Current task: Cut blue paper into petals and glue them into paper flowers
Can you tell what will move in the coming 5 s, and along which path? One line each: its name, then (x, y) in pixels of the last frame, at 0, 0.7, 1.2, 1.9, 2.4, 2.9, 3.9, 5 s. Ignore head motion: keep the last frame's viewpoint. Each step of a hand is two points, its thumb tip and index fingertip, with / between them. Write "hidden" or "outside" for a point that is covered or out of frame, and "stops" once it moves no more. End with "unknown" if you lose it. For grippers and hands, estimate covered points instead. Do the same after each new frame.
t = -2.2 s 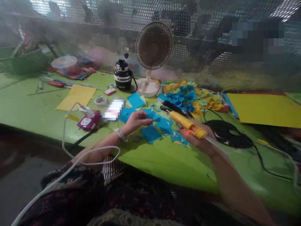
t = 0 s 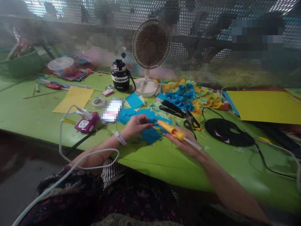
yellow hot glue gun: (170, 129) (177, 128) (242, 126) (223, 137) stops
left hand: (154, 126)/(147, 123) (153, 124)/(147, 121) (153, 119)/(147, 119) (152, 118)/(147, 117) (152, 118)/(147, 118) (154, 122)/(149, 121) (156, 128)/(152, 120) (154, 132)/(155, 121)
right hand: (165, 134)/(175, 139) (169, 133)/(178, 135) (223, 129)/(240, 136) (186, 133)/(182, 133) (162, 137)/(160, 138) (158, 127)/(157, 127) (160, 125)/(160, 124) (157, 129)/(156, 129)

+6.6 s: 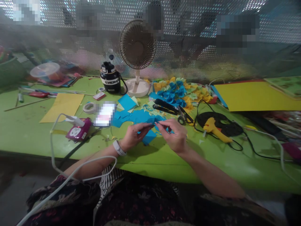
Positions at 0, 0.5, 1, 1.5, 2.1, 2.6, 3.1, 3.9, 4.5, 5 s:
left hand: (150, 130)/(153, 126) (150, 131)/(154, 126) (149, 130)/(152, 125) (150, 131)/(152, 127) (149, 131)/(154, 127) (149, 129)/(152, 125) (146, 124)/(147, 120) (149, 122)/(147, 124) (151, 124)/(148, 127) (151, 126)/(147, 128)

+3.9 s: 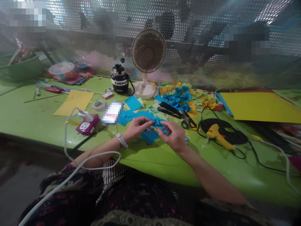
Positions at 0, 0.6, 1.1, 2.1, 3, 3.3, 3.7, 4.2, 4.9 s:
blue paper flower: (158, 124) (157, 125) (157, 126) (157, 116) (156, 122) (156, 124) (158, 122) (179, 102) hidden
left hand: (154, 122)/(152, 124) (156, 125)/(152, 128) (156, 127)/(151, 129) (152, 123)/(155, 121) (151, 124)/(150, 126) (150, 125)/(150, 126) (152, 123)/(150, 127) (152, 121)/(149, 127) (132, 99)/(134, 106)
right hand: (158, 128)/(159, 125) (158, 128)/(158, 127) (158, 128)/(156, 127) (165, 120)/(164, 116) (161, 123)/(161, 122) (160, 124)/(160, 126) (161, 123)/(163, 125) (180, 103)/(182, 105) (160, 116)/(160, 116)

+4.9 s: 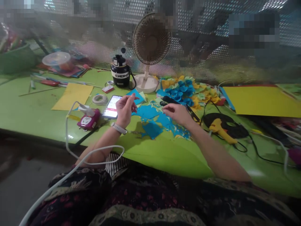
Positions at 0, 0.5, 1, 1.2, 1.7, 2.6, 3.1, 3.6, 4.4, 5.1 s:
blue paper square: (148, 112) (148, 112) (149, 112) (152, 107) (155, 114) (157, 117) (157, 118) (158, 117) (159, 116) (160, 115)
left hand: (136, 93)/(137, 100) (135, 93)/(137, 101) (146, 100)/(146, 107) (146, 99)/(150, 111) (152, 110)/(152, 112) (159, 120)/(160, 118) (159, 120)/(160, 119) (160, 120)/(160, 119) (159, 120)/(156, 119) (159, 119)/(155, 118)
right hand: (164, 111)/(163, 111) (151, 118)/(152, 115) (155, 112)/(155, 115) (159, 108)/(155, 108) (161, 120)/(156, 118) (162, 117)/(165, 120) (162, 118)/(164, 121) (162, 117)/(165, 122) (163, 116)/(167, 119) (159, 119)/(162, 122)

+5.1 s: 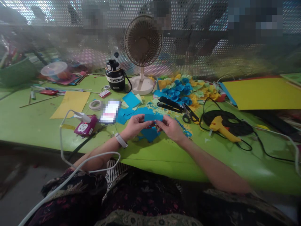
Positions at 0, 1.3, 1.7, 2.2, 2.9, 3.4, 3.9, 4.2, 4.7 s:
blue paper square: (153, 117) (152, 117) (153, 114) (153, 116) (153, 123) stops
left hand: (154, 122)/(151, 121) (152, 121)/(148, 114) (149, 117)/(146, 110) (149, 113)/(145, 117) (154, 125)/(150, 125) (153, 127)/(154, 126) (153, 125)/(155, 115) (154, 128)/(156, 114) (153, 128)/(156, 114)
right hand: (154, 122)/(158, 124) (155, 122)/(159, 124) (158, 120)/(161, 121) (154, 123)/(156, 125) (155, 128)/(153, 127) (154, 123)/(158, 125) (156, 127)/(155, 128) (155, 123)/(157, 126) (154, 123)/(158, 127)

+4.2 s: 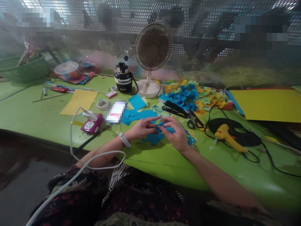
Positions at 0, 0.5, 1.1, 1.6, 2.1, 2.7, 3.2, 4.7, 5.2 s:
blue paper square: (159, 127) (159, 127) (159, 127) (160, 127) (159, 128) (159, 127) (159, 126) (154, 117) (153, 115)
black-handled scissors: (194, 120) (194, 120) (194, 120) (194, 120) (194, 120) (194, 120) (194, 120) (198, 120) (179, 121)
left hand: (159, 132)/(161, 118) (158, 132)/(161, 118) (157, 131)/(161, 119) (157, 131)/(161, 118) (160, 129)/(161, 125) (162, 131)/(157, 135) (160, 124)/(156, 131) (156, 117)/(150, 117) (154, 118)/(149, 116)
right hand: (160, 127)/(162, 130) (159, 127)/(163, 130) (160, 127)/(162, 131) (162, 124)/(166, 127) (161, 126)/(165, 132) (158, 128)/(167, 134) (158, 128)/(163, 135) (198, 122)/(204, 125) (174, 121)/(180, 119)

